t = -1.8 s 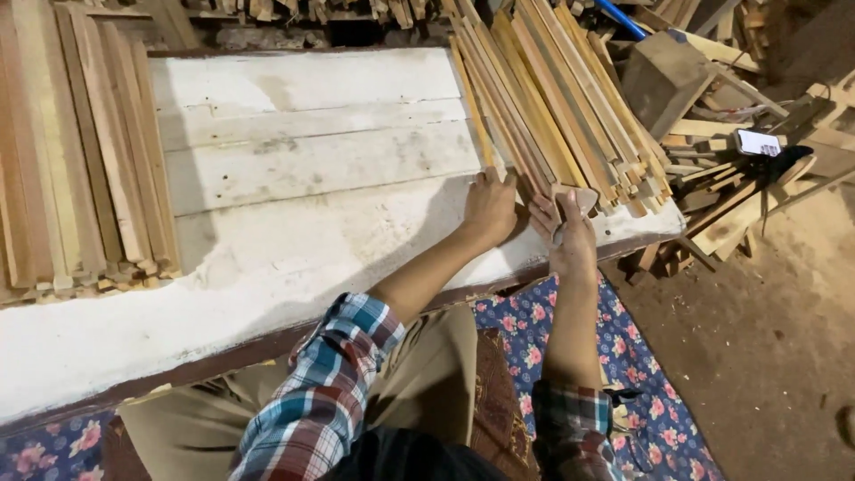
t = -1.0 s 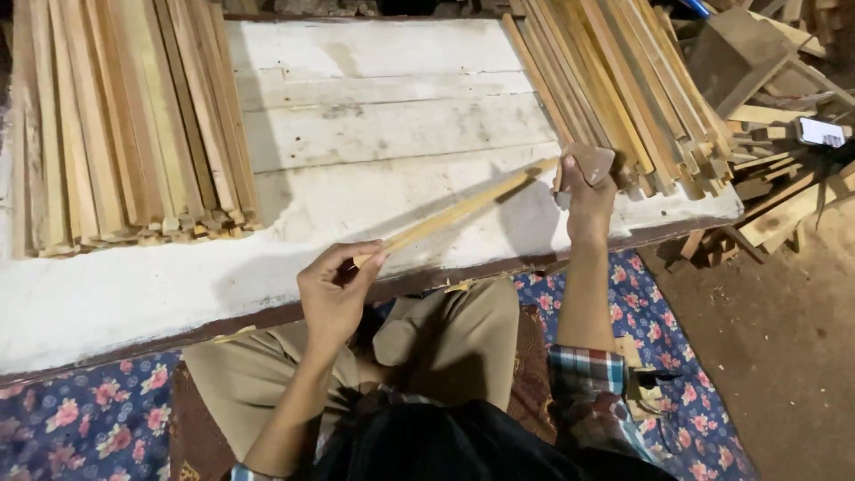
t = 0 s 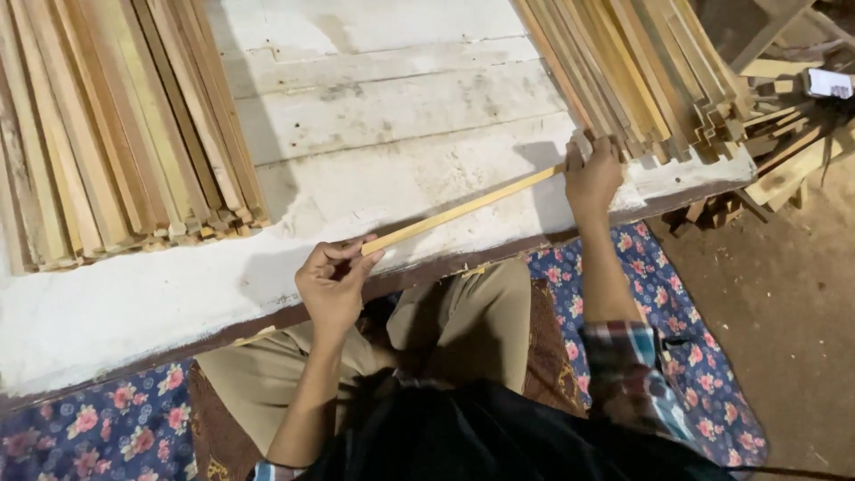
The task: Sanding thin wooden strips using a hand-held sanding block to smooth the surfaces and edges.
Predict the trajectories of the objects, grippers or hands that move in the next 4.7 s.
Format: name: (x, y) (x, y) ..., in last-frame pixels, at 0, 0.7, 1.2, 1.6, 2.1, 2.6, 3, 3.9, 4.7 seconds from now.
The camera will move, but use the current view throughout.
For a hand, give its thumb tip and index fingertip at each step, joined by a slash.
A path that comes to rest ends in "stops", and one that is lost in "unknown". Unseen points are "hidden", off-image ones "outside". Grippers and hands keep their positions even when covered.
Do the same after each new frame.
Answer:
yellow wooden strip: (474, 204) (479, 205) (478, 204) (476, 205) (485, 204) (476, 208) (477, 207) (487, 217) (504, 219)
folded sandpaper pad: (581, 146) (521, 177) (525, 173) (566, 161) (589, 153) (520, 182) (601, 151) (513, 196) (555, 183)
left hand: (382, 251)/(360, 256) (386, 255)/(361, 259) (387, 251)/(364, 252) (381, 247)/(369, 237) (385, 255)/(377, 250) (374, 250)/(359, 244) (374, 253)/(358, 246) (392, 262)/(382, 252) (416, 272)/(407, 256)
right hand: (569, 144)/(587, 139) (505, 171)/(525, 180) (514, 174)/(533, 174) (558, 159)/(574, 161) (582, 154)/(600, 158) (509, 179)/(528, 183) (592, 152)/(611, 157) (498, 192)/(523, 197) (550, 179)/(569, 188)

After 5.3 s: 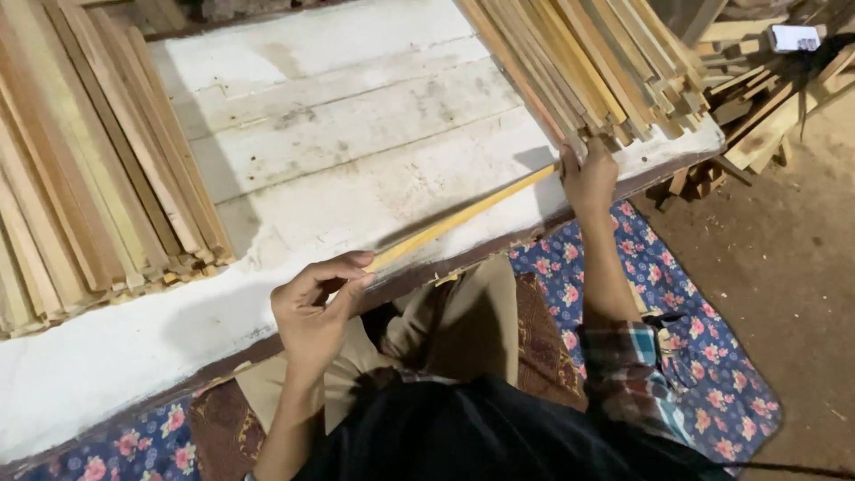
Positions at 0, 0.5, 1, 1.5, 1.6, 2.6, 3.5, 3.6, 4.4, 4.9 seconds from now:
yellow wooden strip: (470, 212) (451, 207) (579, 123) (444, 181) (436, 202) (449, 209) (442, 224) stops
folded sandpaper pad: (574, 148) (480, 197) (664, 109) (570, 148) (587, 152) (533, 135) (518, 142) (484, 190) (484, 183) (498, 170)
left hand: (378, 274)/(364, 273) (373, 252)/(355, 246) (445, 235)/(394, 162) (371, 273)/(368, 266) (367, 281)/(363, 276) (387, 281)/(371, 265) (388, 293)/(384, 266) (384, 294)/(382, 270) (380, 296)/(376, 278) (385, 301)/(377, 291)
right hand: (560, 148)/(581, 154) (457, 201)/(478, 186) (613, 97)/(620, 48) (548, 140)/(552, 152) (570, 137)/(579, 144) (517, 141)/(538, 147) (502, 151)/(516, 155) (467, 189)/(485, 186) (471, 184)/(486, 179) (480, 170)/(502, 170)

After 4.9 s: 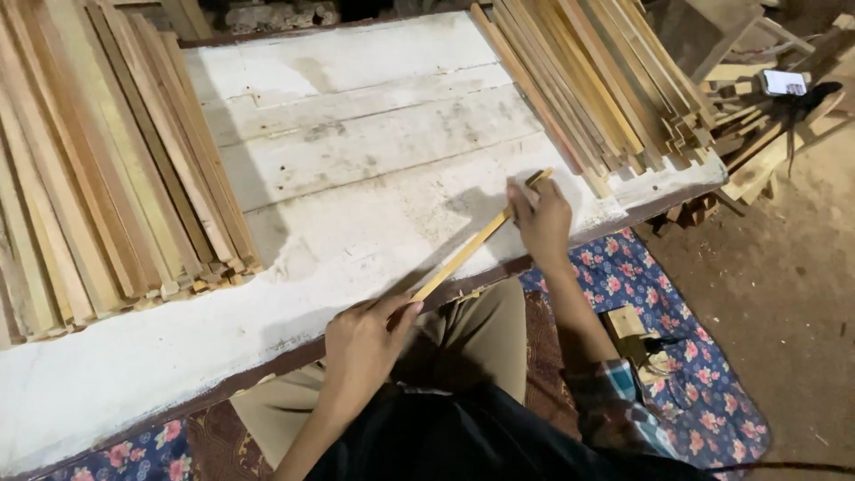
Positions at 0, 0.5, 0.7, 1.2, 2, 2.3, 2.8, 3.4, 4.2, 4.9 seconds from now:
yellow wooden strip: (472, 246) (475, 240) (468, 250) (476, 250) (472, 233) (414, 188) (184, 128) (216, 138) stops
pinkish wooden strip: (526, 90) (526, 90) (526, 90) (526, 90) (526, 90) (526, 90) (526, 90) (526, 90) (532, 116) (498, 227)
folded sandpaper pad: (522, 192) (544, 162) (521, 175) (518, 197) (569, 158) (435, 201) (210, 111) (365, 127) (576, 181) (594, 160)
left hand: (413, 313)/(405, 302) (414, 310)/(405, 310) (411, 311)/(408, 330) (417, 316)/(415, 327) (408, 312)/(415, 330) (382, 310)/(385, 304) (253, 248)/(245, 226) (334, 239)/(298, 203) (513, 262)/(512, 218) (437, 282)/(435, 269)
right hand: (505, 191)/(525, 192) (529, 162)/(548, 153) (516, 180)/(528, 178) (504, 200)/(518, 196) (558, 149)/(567, 152) (415, 183)/(413, 201) (190, 123)/(206, 120) (356, 158)/(355, 108) (551, 201)/(568, 191) (576, 160)/(587, 165)

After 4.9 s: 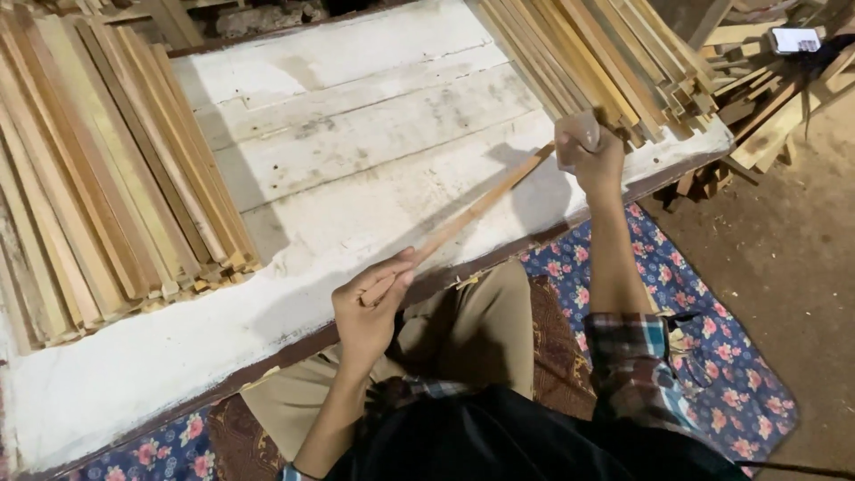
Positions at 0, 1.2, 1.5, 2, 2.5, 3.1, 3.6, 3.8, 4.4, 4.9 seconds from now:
pinkish wooden strip: (470, 214) (456, 221) (455, 221) (451, 221) (459, 212) (454, 219) (459, 211) (454, 215) (453, 206) (459, 212)
folded sandpaper pad: (577, 135) (531, 154) (518, 171) (492, 191) (522, 166) (522, 172) (515, 167) (480, 202) (558, 141) (557, 143)
left hand: (417, 275)/(414, 262) (402, 275)/(400, 274) (402, 277)/(398, 277) (398, 274)/(391, 267) (392, 263)/(391, 261) (399, 276)/(393, 262) (399, 263)/(395, 257) (397, 264)/(386, 270) (363, 248)/(373, 265) (383, 261)/(380, 288)
right hand: (559, 137)/(570, 141) (523, 157)/(539, 159) (510, 172)/(523, 169) (486, 194)/(495, 186) (510, 169)/(526, 159) (515, 176)/(525, 167) (506, 173)/(518, 166) (469, 205)/(483, 200) (549, 143)/(566, 145) (545, 145)/(566, 146)

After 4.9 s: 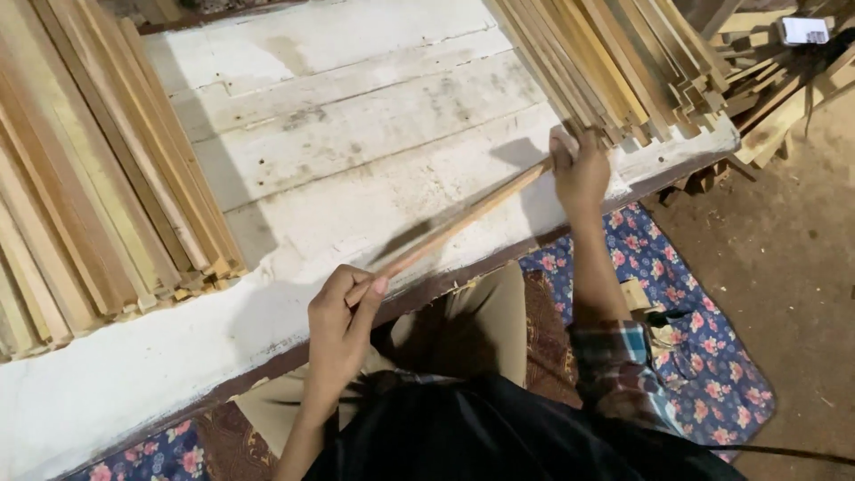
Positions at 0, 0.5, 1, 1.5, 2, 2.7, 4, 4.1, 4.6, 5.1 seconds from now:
pinkish wooden strip: (461, 222) (462, 238) (462, 238) (466, 234) (468, 232) (469, 243) (529, 192) (556, 166) (429, 234) (432, 244)
folded sandpaper pad: (564, 143) (543, 162) (539, 172) (491, 208) (575, 147) (516, 199) (562, 199) (570, 173) (468, 245) (540, 167)
left hand: (378, 275)/(375, 303) (400, 299)/(385, 303) (406, 297)/(391, 301) (395, 291)/(386, 300) (395, 300)/(381, 298) (397, 306)/(386, 310) (413, 291)/(410, 297) (447, 292)/(439, 263) (352, 275)/(282, 232) (351, 301)/(334, 301)
right hand: (551, 145)/(573, 147) (529, 162)/(548, 166) (524, 172)/(546, 178) (478, 208)/(496, 203) (569, 153)/(583, 157) (499, 200)/(519, 201) (543, 189)/(538, 186) (546, 160)/(549, 150) (482, 216)/(468, 220) (520, 171)/(541, 177)

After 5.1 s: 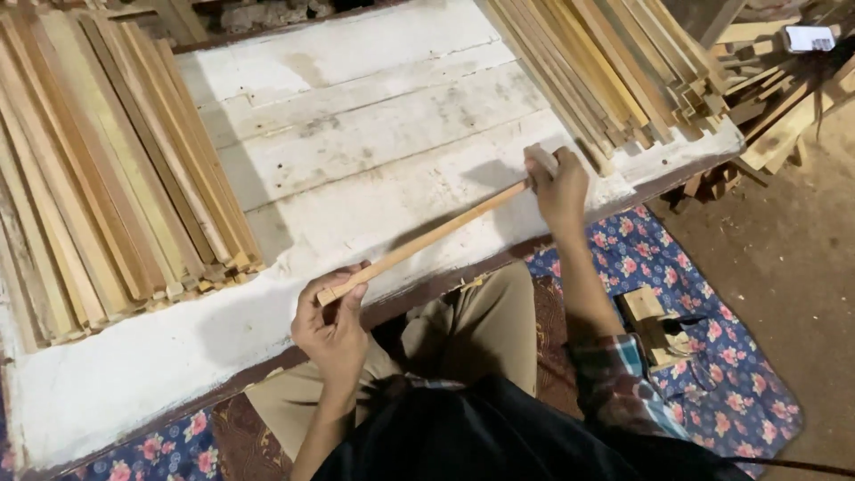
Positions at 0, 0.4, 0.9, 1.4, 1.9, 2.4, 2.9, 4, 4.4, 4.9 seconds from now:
folded sandpaper pad: (541, 160) (529, 176) (490, 194) (536, 163) (572, 137) (542, 153) (497, 190) (524, 157) (532, 151) (481, 190)
left hand: (362, 281)/(347, 280) (369, 289)/(350, 284) (371, 294)/(358, 290) (376, 301)/(359, 295) (369, 295)/(352, 294) (378, 308)/(351, 313) (388, 312)/(359, 308) (365, 291)/(362, 291) (385, 293)/(376, 285) (364, 291)/(369, 286)
right hand: (522, 165)/(542, 171) (520, 170)/(532, 174) (484, 195)/(496, 194) (525, 159)/(537, 167) (555, 131)/(574, 139) (534, 154)/(548, 162) (484, 189)/(500, 192) (520, 161)/(531, 157) (526, 153)/(538, 154) (475, 193)/(491, 188)

